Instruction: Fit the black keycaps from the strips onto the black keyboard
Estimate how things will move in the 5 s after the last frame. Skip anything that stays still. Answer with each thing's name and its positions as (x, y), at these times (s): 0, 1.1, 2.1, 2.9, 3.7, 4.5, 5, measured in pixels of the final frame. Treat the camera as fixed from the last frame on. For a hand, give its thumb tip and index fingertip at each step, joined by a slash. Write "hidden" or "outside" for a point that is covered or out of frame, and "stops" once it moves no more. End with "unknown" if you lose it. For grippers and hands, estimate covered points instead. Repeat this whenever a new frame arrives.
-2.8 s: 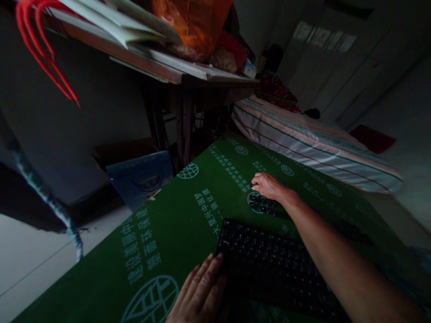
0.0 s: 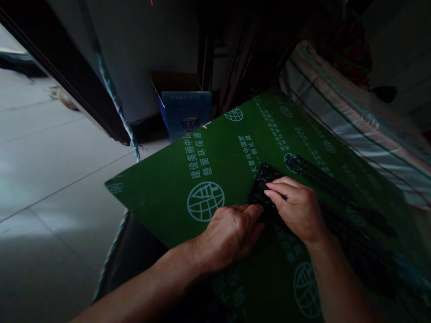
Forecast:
left hand: (260, 225)/(262, 219) (262, 226)/(264, 215) (257, 185)/(260, 184) (259, 183)/(260, 181) (258, 188)/(265, 187) (257, 176)/(261, 174) (251, 166)/(253, 163)

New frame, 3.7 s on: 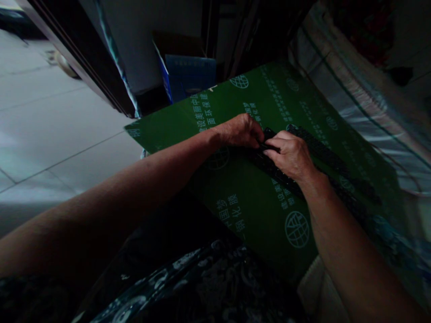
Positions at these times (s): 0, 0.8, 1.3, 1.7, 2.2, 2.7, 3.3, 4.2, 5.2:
left hand: (256, 147)/(263, 146) (256, 136)/(260, 133) (251, 126)/(253, 123) (249, 127)/(252, 123) (255, 143)/(262, 142) (257, 146)/(263, 145) (256, 146)/(263, 144) (255, 145)/(260, 146) (248, 116)/(247, 114)
right hand: (266, 150)/(262, 148) (266, 148)/(267, 146) (264, 149)/(266, 145) (263, 149)/(266, 146) (264, 149)/(264, 147) (263, 150)/(264, 148) (265, 150)/(263, 150) (258, 156)/(259, 146) (258, 157)/(259, 147)

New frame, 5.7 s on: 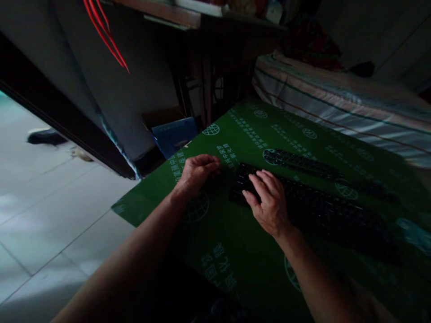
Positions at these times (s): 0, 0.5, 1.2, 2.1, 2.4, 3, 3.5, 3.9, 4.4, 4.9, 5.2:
black keycap: hidden hidden hidden (281, 146) (276, 147) (274, 147) (271, 151) (252, 184) (250, 186) stops
left hand: (222, 164)/(219, 163) (238, 177)/(234, 170) (242, 177)/(236, 166) (237, 178)/(236, 165) (236, 181)/(237, 166) (237, 181)/(237, 165) (239, 177)/(240, 168) (236, 175)/(239, 170) (236, 176)/(239, 171) stops
right hand: (246, 192)/(248, 177) (266, 183)/(261, 172) (264, 182)/(257, 172) (280, 148)/(277, 147) (275, 148)/(274, 147) (274, 149)/(273, 152) (271, 153)/(269, 154) (255, 185)/(253, 186) (253, 186)/(250, 187) (253, 187)/(249, 188) (254, 187)/(250, 191)

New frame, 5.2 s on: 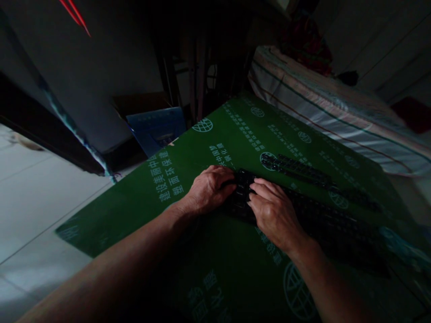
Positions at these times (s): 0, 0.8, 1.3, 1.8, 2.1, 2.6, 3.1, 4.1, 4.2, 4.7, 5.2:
black keycap: hidden hidden hidden hidden hidden hidden hidden (279, 154) (279, 155) (278, 156) (260, 201)
right hand: (254, 200)/(248, 203) (242, 211)/(243, 196) (253, 210)/(252, 197) (249, 213)/(248, 199) (262, 199)/(261, 188) (285, 159)/(281, 157) (287, 156)/(283, 154) (277, 157)/(275, 154) (277, 157)/(275, 154) (277, 158)/(275, 157) (263, 203)/(257, 201)

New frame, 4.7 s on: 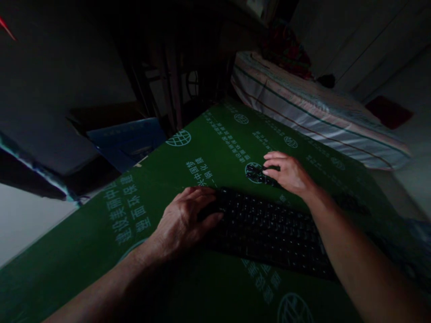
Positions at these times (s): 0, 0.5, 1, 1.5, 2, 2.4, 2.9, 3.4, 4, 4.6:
black keycap: (265, 169) (247, 227) (244, 227) (243, 229) hidden hidden hidden hidden hidden hidden
right hand: (264, 171)/(262, 170) (250, 230)/(244, 227) (247, 230)/(240, 228) (247, 230)/(240, 229) (241, 239)/(239, 227) (238, 242)/(239, 223) (239, 241)/(242, 224) (240, 241)/(241, 228) (240, 239)/(241, 226) (241, 236)/(240, 227)

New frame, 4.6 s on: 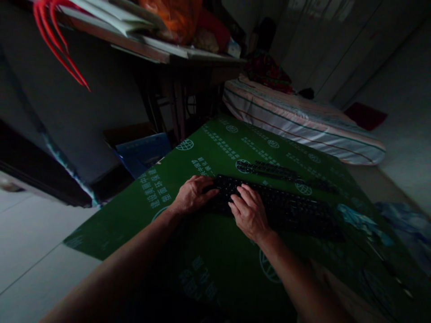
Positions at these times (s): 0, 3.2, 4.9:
right hand: (232, 203)/(231, 199) (235, 295)/(240, 293) unknown

